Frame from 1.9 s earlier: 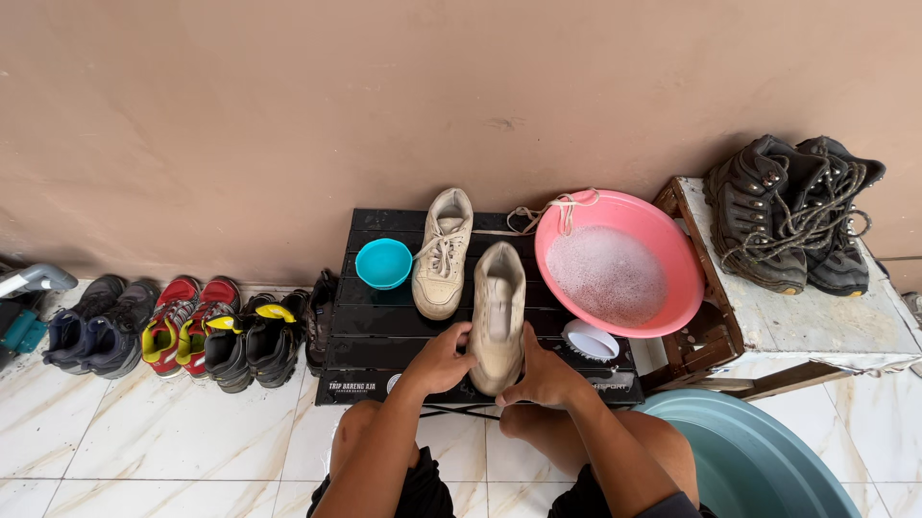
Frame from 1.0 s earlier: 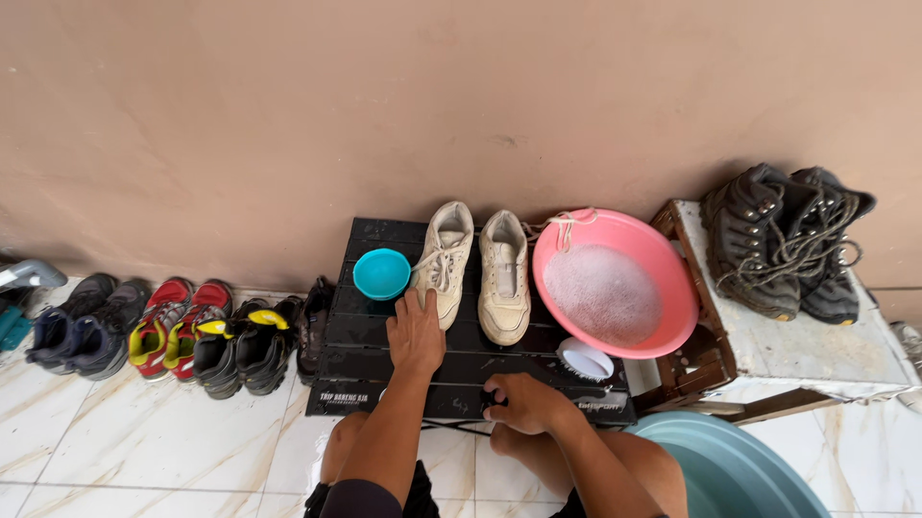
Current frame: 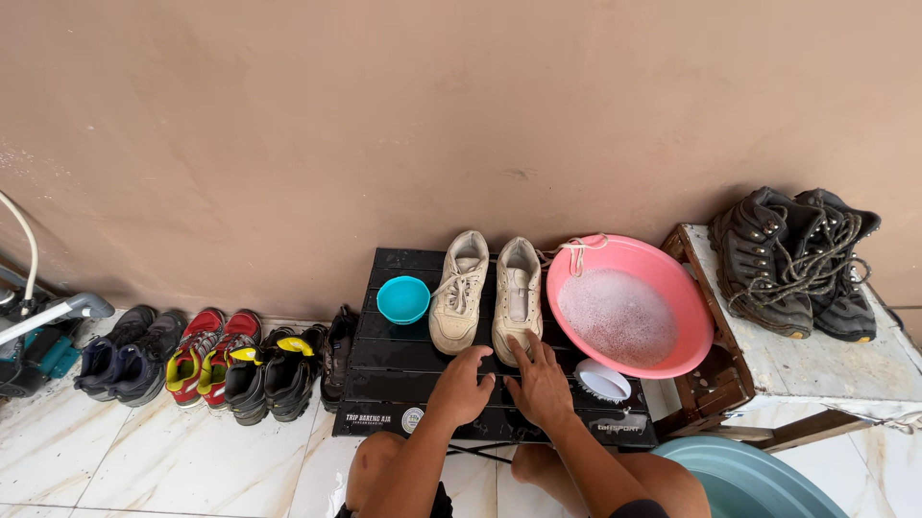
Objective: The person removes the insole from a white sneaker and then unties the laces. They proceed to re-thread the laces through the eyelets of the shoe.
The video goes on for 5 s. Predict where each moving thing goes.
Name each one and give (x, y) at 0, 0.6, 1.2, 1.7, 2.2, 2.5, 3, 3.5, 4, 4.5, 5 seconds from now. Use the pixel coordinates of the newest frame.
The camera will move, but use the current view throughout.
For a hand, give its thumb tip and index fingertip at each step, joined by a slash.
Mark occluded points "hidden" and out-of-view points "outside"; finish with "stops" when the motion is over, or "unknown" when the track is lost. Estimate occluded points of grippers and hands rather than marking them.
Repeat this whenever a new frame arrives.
white sneaker without laces: (517, 301) (516, 313) (498, 376) (500, 379) (505, 382) (504, 380) (504, 386) (507, 391) (518, 387) (518, 381) (500, 400)
left hand: (489, 376)/(489, 351) (508, 392)/(491, 344) (487, 379)/(467, 355) (498, 359)/(501, 350) (488, 428)/(499, 428) (516, 453)/(502, 446) (475, 351)/(469, 361) (475, 355)/(478, 366) (499, 363)/(497, 376) (495, 367)/(491, 380) (474, 360)/(472, 377)
right hand: (506, 377)/(509, 337) (521, 367)/(533, 345) (513, 389)/(525, 385) (528, 344)/(519, 332) (530, 347)/(528, 334) (541, 354)/(526, 338) (538, 364)/(525, 356) (535, 375)/(522, 366) (535, 359)/(525, 355) (529, 358)/(533, 357) (518, 371)/(524, 369)

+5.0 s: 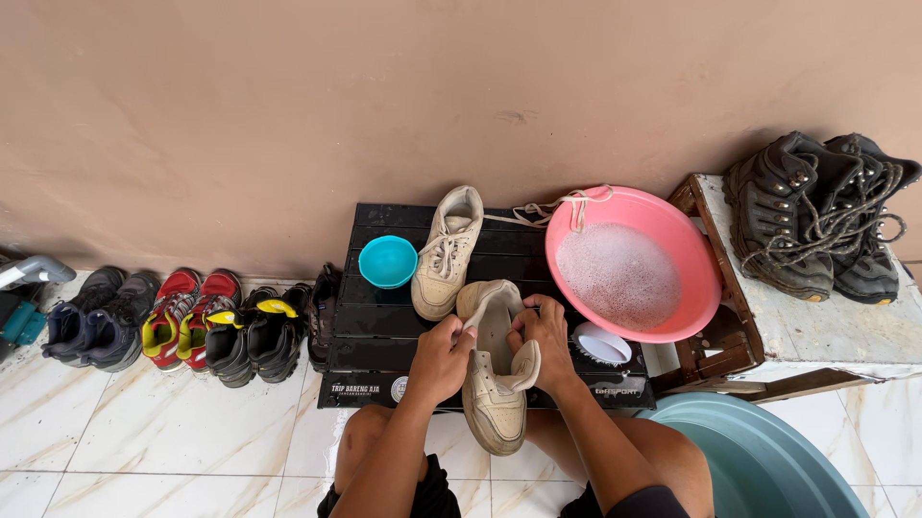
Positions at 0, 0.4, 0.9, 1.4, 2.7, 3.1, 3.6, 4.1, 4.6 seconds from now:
white sneaker without laces: (494, 367) (496, 371) (487, 374) (482, 379) (478, 384) (478, 381) (478, 381) (490, 345) (503, 310)
beige insole: hidden hidden hidden (481, 335) (563, 280) (543, 274) (525, 257) (531, 246) (531, 246)
left hand: (466, 327)/(464, 344) (473, 332)/(466, 345) (467, 336)/(461, 350) (468, 331)/(462, 344) (458, 347)/(450, 349) (464, 342)/(447, 356) (465, 341)/(449, 356) (456, 315)/(464, 315) (483, 315)/(484, 320)
right hand: (512, 334)/(519, 332) (515, 336)/(523, 340) (503, 345)/(503, 350) (488, 376)/(487, 369) (627, 255)/(631, 264) (592, 290)/(609, 268) (532, 308)/(549, 299) (533, 355)/(532, 316) (486, 392)/(512, 329)

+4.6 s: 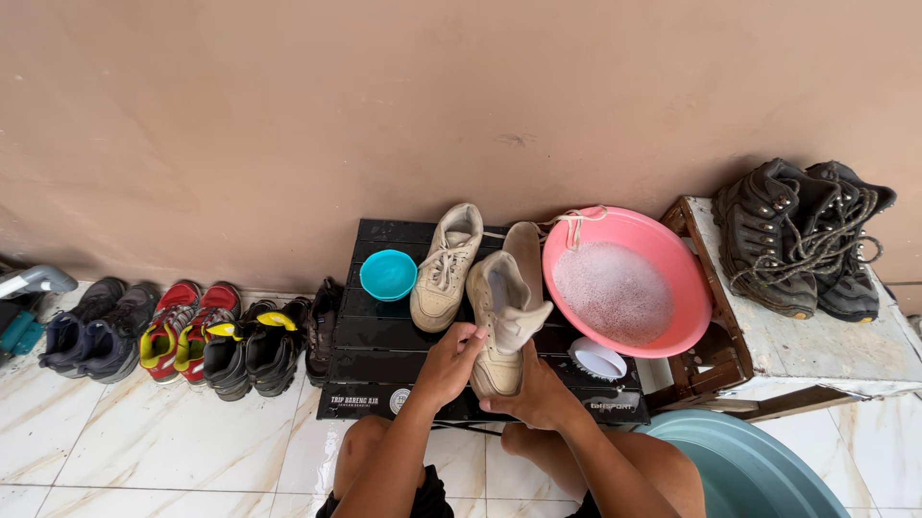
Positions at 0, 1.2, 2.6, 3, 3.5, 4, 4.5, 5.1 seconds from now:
white sneaker without laces: (500, 327) (505, 270) (505, 270) (492, 248) (466, 243) (461, 225) stops
white sneaker with laces: (445, 268) (445, 268) (458, 366) (453, 348) (467, 359) stops
left hand: (481, 331)/(482, 336) (442, 325)/(410, 309) (462, 385)/(434, 380) (477, 346)/(443, 332) (480, 341)/(469, 313) (479, 352)/(456, 311) (479, 352)/(455, 315) (476, 353)/(459, 318)
right hand: (482, 407)/(509, 345) (499, 349)/(512, 317) (491, 343)/(518, 320) (484, 298)/(527, 276) (508, 272)/(523, 254) (498, 301)/(494, 286) (492, 276)/(491, 261) (528, 312)/(531, 304)

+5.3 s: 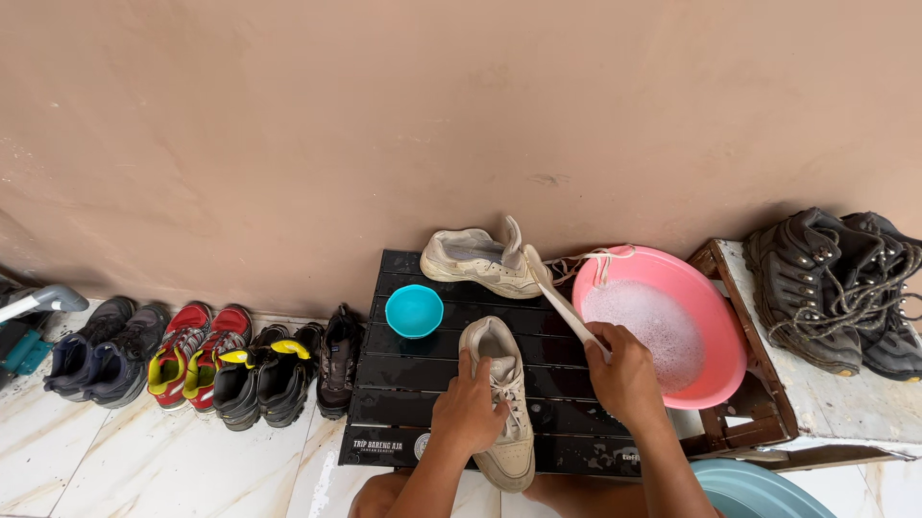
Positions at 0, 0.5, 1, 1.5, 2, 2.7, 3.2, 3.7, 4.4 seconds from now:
white sneaker with laces: (497, 401) (499, 401) (503, 403) (504, 404) (517, 395) (521, 416) (517, 408) stops
beige insole: (565, 305) (544, 315) (484, 303) stops
left hand: (508, 402)/(490, 362) (511, 403)/(492, 370) (512, 408)/(498, 369) (506, 402)/(471, 349) (497, 418)/(490, 400) (525, 418)/(520, 423) (489, 387)/(484, 388) (476, 385)/(475, 388) (464, 382)/(463, 386)
right hand: (591, 344)/(586, 330) (601, 347)/(591, 335) (527, 321)/(509, 319) (536, 356)/(532, 333) (539, 428)/(542, 397) (523, 422)/(516, 406) (566, 379)/(566, 384) (568, 373)/(570, 375) (571, 369)/(575, 371)

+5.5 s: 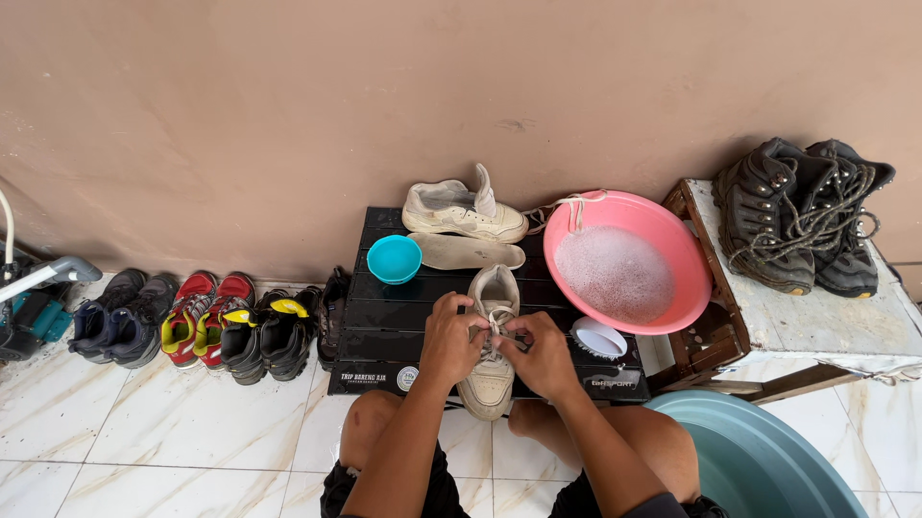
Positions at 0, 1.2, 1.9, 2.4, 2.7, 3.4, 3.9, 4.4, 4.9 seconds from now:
left hand: (484, 334)/(485, 329) (495, 330)/(480, 345) (493, 321)/(492, 317) (490, 318)/(483, 317) (488, 324)/(476, 333) (479, 328)/(470, 332) (470, 318)/(467, 323) (496, 325)/(490, 324) (493, 325)/(492, 322)
right hand: (496, 341)/(506, 328) (535, 311)/(530, 328) (520, 319)/(524, 311) (522, 313)/(522, 313) (526, 316)/(526, 319) (493, 329)/(493, 326) (508, 321)/(503, 316) (519, 304)/(517, 322) (506, 318)/(512, 319)

